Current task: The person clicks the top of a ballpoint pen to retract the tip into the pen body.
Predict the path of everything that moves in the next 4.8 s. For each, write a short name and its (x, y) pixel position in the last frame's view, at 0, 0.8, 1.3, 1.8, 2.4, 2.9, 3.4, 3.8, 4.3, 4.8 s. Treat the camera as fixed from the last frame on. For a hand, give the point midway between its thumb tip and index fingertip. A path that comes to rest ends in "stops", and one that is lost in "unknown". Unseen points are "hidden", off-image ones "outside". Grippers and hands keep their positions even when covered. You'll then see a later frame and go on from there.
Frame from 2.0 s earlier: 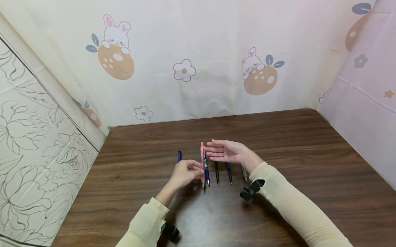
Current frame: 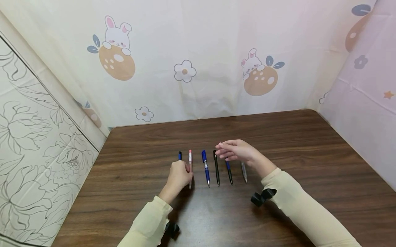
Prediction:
pink pen: (191, 169) (186, 168) (184, 168) (182, 156) stops
left hand: (196, 177) (193, 175) (191, 174) (191, 171) (204, 170) (211, 171) (213, 171) (215, 173) (213, 173) (210, 172)
right hand: (225, 147) (227, 150) (228, 151) (229, 154) (229, 154) (228, 153) stops

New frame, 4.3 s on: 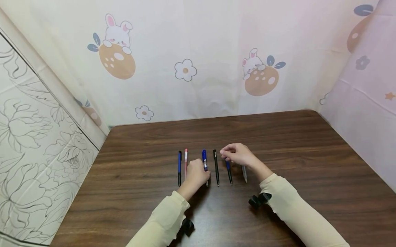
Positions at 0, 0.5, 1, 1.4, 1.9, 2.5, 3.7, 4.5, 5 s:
right hand: (228, 153) (226, 153) (228, 151) (227, 150) (224, 151) (222, 149) (220, 146) (217, 143) (215, 141)

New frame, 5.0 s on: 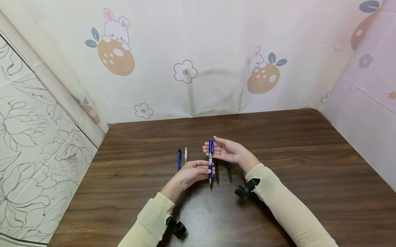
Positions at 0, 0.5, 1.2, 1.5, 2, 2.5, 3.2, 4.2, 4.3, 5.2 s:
blue and white patterned pen: (210, 162) (209, 161) (210, 157) (209, 157) (209, 155) (211, 151) (210, 153) (210, 157) (210, 157) (207, 159)
left hand: (217, 168) (216, 167) (217, 164) (216, 163) (216, 162) (218, 159) (218, 160) (217, 163) (216, 163) (214, 165)
right hand: (215, 140) (212, 138) (211, 134) stops

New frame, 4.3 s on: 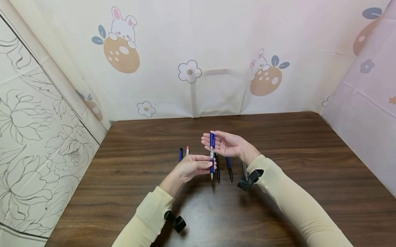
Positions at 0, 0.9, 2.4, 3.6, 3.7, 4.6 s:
blue and white patterned pen: (212, 156) (209, 158) (207, 160) (200, 164) (200, 164) (196, 163)
left hand: (219, 162) (216, 164) (213, 168) (208, 172) (207, 172) (203, 173)
right hand: (214, 133) (212, 135) (213, 137) (222, 139) stops

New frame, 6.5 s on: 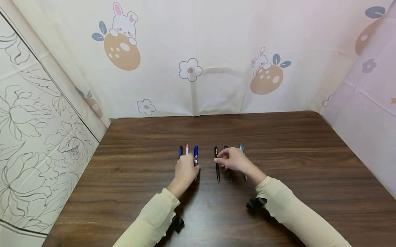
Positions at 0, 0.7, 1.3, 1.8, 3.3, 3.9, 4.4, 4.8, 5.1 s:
left hand: (203, 166) (204, 166) (203, 166) (203, 166) (210, 159) (210, 154) (212, 150) (211, 145) (209, 141)
right hand: (223, 160) (221, 164) (221, 173) (223, 170) (222, 167) (220, 167) (218, 169) stops

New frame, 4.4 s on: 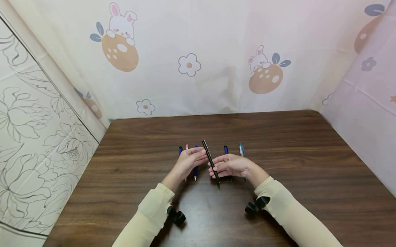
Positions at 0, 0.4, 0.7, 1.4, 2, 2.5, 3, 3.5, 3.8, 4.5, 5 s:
left hand: (211, 150) (210, 145) (208, 141) (210, 138) stops

